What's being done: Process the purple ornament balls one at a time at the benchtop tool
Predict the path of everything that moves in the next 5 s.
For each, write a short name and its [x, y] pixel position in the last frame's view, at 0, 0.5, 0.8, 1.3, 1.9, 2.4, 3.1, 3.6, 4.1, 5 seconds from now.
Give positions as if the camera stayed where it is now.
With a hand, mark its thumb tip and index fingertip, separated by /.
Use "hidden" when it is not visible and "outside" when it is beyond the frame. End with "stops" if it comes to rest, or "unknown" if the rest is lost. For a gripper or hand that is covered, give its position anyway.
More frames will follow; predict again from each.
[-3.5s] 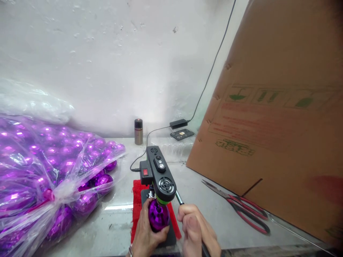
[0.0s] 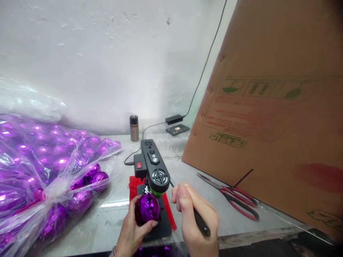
purple faceted ornament ball: [148, 208] [144, 206] [151, 206] [154, 209] [155, 210] [156, 210] [156, 210] [154, 210] [154, 209] hidden
drill press lever with black grip: [193, 212] [194, 212] [194, 212] [194, 212] [189, 220] [190, 220] [190, 223] [190, 223] [190, 225] [193, 217]
left hand: [154, 217]/[142, 197] [143, 208]/[137, 195] [155, 214]/[143, 194] [162, 218]/[149, 193] [162, 216]/[151, 195] [159, 219]/[150, 195] stops
right hand: [181, 185]/[176, 210] [181, 187]/[177, 211] [180, 186]/[176, 210] [181, 186]/[176, 210] [183, 197]/[172, 216] [186, 200]/[173, 220] [186, 200]/[173, 223] [185, 202]/[173, 225] [183, 206]/[173, 224] [183, 191]/[179, 220]

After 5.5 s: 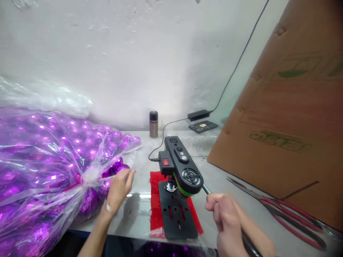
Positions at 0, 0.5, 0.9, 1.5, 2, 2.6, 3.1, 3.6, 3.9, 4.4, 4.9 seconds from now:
purple faceted ornament ball: [123, 171] [125, 173] [130, 169] [148, 185] [153, 193] [172, 206] [176, 207] [176, 206] [176, 206] [180, 210] [180, 209]
drill press lever with black grip: [235, 228] [235, 229] [235, 231] [235, 228] [238, 224] [238, 223] [238, 225] [248, 230] [237, 223] [241, 226] [236, 234]
left hand: [131, 178]/[135, 180] [128, 172]/[123, 166] [135, 175]/[128, 161] [152, 189]/[145, 175] [152, 188]/[150, 183] [173, 213]/[159, 193] [174, 214]/[158, 192] unknown

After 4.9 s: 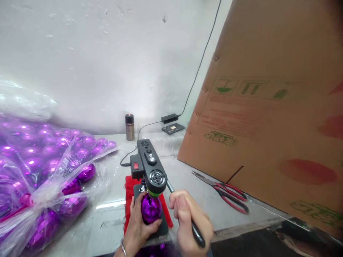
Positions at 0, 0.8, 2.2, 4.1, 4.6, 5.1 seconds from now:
purple faceted ornament ball: [86, 173] [86, 173] [86, 173] [96, 171] [121, 191] [143, 207]
drill press lever with black grip: [189, 219] [188, 223] [188, 225] hidden [188, 211] [187, 207]
left hand: [156, 218]/[144, 194] [155, 218]/[146, 194] [156, 218]/[146, 194] [103, 164]/[96, 165] [120, 187]/[120, 182] [148, 215]/[137, 192]
right hand: [180, 196]/[172, 217] [180, 202]/[168, 215] [182, 203]/[172, 225] unknown

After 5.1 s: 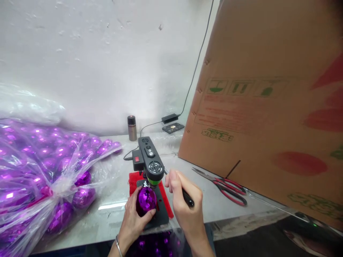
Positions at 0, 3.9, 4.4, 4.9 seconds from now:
purple faceted ornament ball: [83, 178] [83, 178] [105, 162] [112, 164]
drill press lever with black grip: [181, 190] hidden hidden [182, 197]

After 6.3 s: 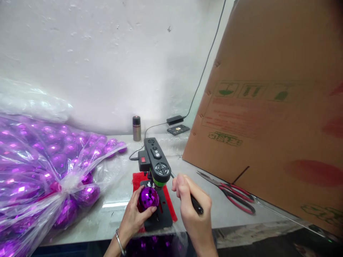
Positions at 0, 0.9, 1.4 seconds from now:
purple faceted ornament ball: [149, 199] [156, 202] [157, 205]
drill press lever with black grip: [189, 195] [189, 195] [189, 207]
left hand: [152, 206]/[145, 187] [161, 212]/[152, 188] [161, 213]/[152, 191]
right hand: [180, 175]/[176, 197] [181, 175]/[177, 196] [182, 187]/[175, 203]

